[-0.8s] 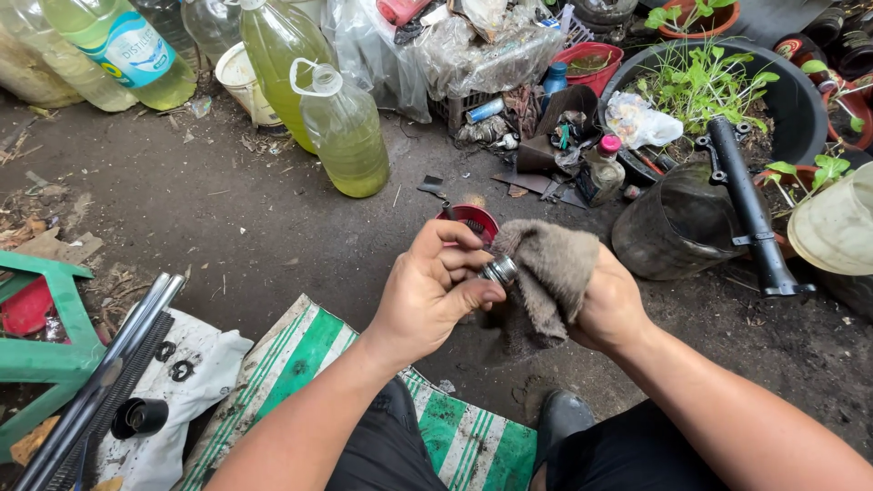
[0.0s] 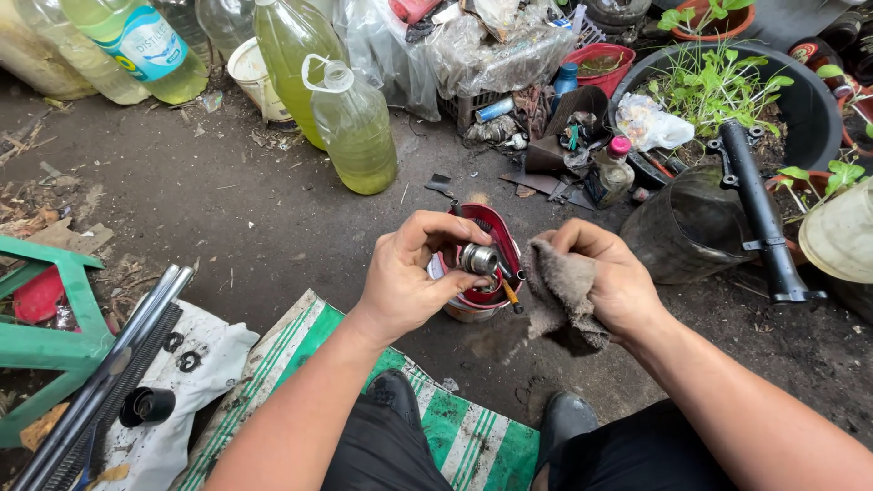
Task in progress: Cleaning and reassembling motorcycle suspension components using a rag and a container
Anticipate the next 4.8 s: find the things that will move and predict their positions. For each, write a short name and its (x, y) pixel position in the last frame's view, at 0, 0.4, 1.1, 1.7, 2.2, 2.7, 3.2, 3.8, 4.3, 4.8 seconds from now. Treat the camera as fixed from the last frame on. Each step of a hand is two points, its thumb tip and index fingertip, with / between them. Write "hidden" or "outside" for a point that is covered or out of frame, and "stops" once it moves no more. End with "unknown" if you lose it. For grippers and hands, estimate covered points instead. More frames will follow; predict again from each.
silver metal fork cap bolt: (477, 259) (472, 237) (496, 257) (507, 273) (509, 277) (508, 272) (513, 276) (514, 273) (519, 264) (525, 275)
dirty gray-brown rag: (557, 297) (543, 311) (551, 299) (552, 300) (540, 341) (548, 307) (537, 319) (541, 319) (542, 316) (548, 311)
left hand: (493, 280)/(469, 236) (476, 258)/(465, 212) (492, 266)/(501, 241) (510, 289)/(512, 258) (507, 282)/(515, 262) (496, 285)/(502, 255) (508, 291)/(506, 246) (504, 282)/(504, 247) (509, 283)/(502, 224) (528, 310)/(511, 234)
right hand: (551, 257)/(552, 259) (533, 276)/(533, 271) (531, 261)/(521, 260) (527, 271)/(526, 262) (515, 273)/(506, 274) (525, 272)/(521, 268) (528, 277)/(525, 270) (529, 276)/(527, 266) (533, 266)/(533, 251) (540, 273)/(538, 264)

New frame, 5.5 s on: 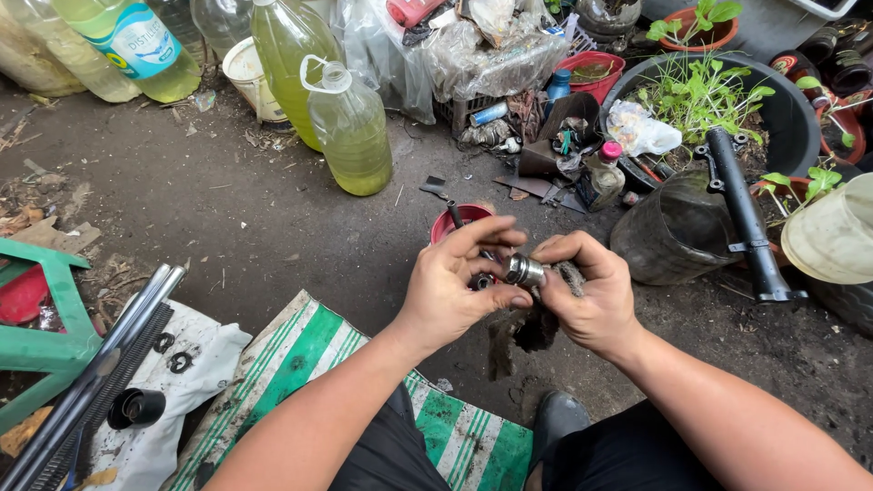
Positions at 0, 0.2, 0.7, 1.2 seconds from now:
silver metal fork cap bolt: (522, 270) (501, 262) (489, 258) (444, 214)
dirty gray-brown rag: (539, 311) (534, 306) (544, 304) (588, 292)
left hand: (534, 301)/(518, 227) (526, 283)/(508, 245) (513, 276)/(494, 250) (455, 230)/(438, 211)
right hand: (538, 270)/(540, 260) (536, 259)/(534, 245) (549, 245)/(542, 233) (609, 222)/(590, 230)

